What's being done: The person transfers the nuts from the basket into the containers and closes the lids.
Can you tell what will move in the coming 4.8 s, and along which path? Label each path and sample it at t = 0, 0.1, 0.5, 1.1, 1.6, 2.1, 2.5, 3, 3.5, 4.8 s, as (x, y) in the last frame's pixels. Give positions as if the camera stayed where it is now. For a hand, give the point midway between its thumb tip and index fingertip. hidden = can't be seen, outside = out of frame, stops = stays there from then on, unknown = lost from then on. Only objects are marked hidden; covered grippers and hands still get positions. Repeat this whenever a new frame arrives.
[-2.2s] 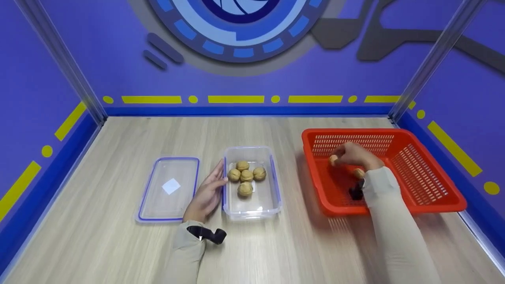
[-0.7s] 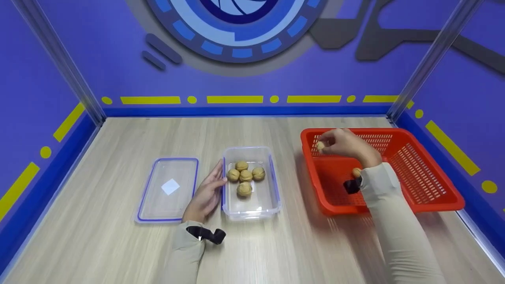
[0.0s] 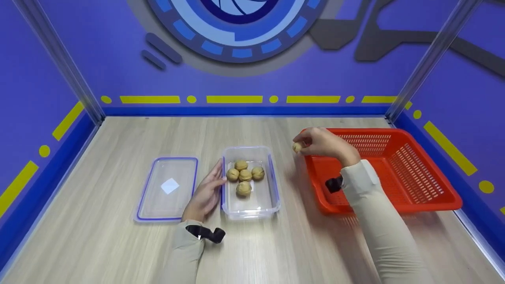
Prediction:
light brown walnut: (297, 147) (294, 148) (281, 153) (266, 165) (257, 175) (253, 179) (253, 180) (253, 180) (258, 185) (258, 185)
right hand: (299, 151) (296, 151) (283, 158) (269, 169) (258, 179) (256, 183) (256, 184) (257, 184) (257, 186) (263, 168)

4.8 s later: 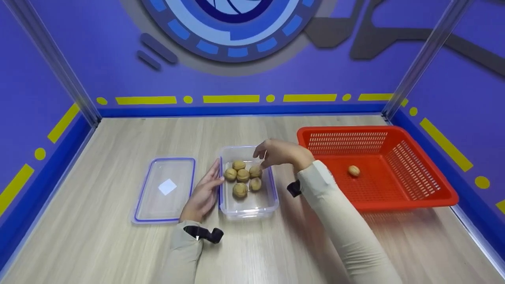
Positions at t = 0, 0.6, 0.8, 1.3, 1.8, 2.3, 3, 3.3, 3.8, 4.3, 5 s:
light brown walnut: (353, 170) (353, 170) (353, 170) (353, 170) (353, 170) (353, 170) (352, 172) (352, 174) (350, 174) (346, 166) (331, 155)
right hand: (261, 167) (285, 154) (296, 152) (319, 152) (339, 158) (348, 166) (349, 175) (350, 176) (348, 176) (347, 170) (331, 159)

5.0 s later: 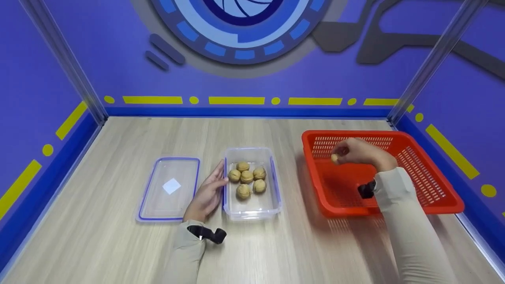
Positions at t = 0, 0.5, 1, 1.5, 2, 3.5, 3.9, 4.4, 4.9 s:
light brown walnut: (335, 159) (322, 152) (303, 149) (286, 153) (269, 162) (249, 181) stops
right hand: (335, 163) (323, 156) (304, 153) (286, 158) (270, 166) (252, 183) (252, 175) (246, 143) (233, 150)

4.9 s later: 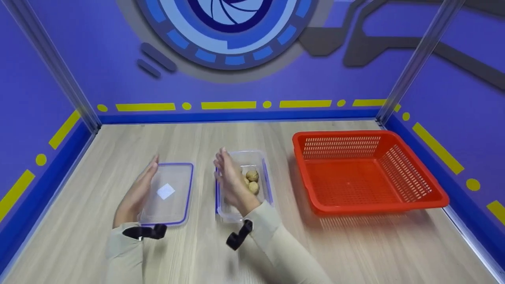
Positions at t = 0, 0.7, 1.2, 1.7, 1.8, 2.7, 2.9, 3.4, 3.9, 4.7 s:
clear plastic lid with blue rim: (165, 193) (164, 194) (165, 194) (165, 187) (165, 186) (182, 173) (189, 172) (212, 172) (235, 171) (241, 158)
left hand: (160, 161) (141, 180) (144, 182) (140, 178) (139, 177) (157, 167) (165, 166) (189, 165) (211, 165) (218, 162)
right hand: (225, 153) (193, 184) (191, 185) (194, 183) (195, 182) (216, 169) (223, 167) (244, 165) (263, 164) (272, 156)

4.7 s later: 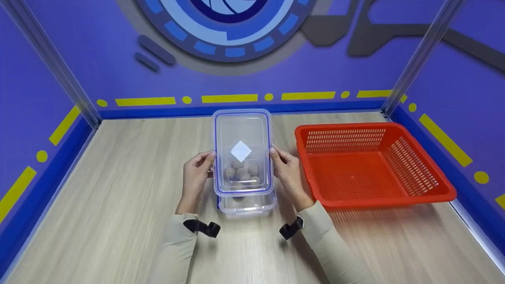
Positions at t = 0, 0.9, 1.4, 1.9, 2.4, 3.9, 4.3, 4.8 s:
clear plastic lid with blue rim: (242, 152) (245, 146) (244, 158) (244, 164) (246, 170) (245, 173) stops
left hand: (219, 157) (218, 156) (219, 157) (221, 161) (222, 166) (223, 172) stops
right hand: (274, 150) (276, 152) (275, 153) (273, 154) (273, 158) (269, 163) stops

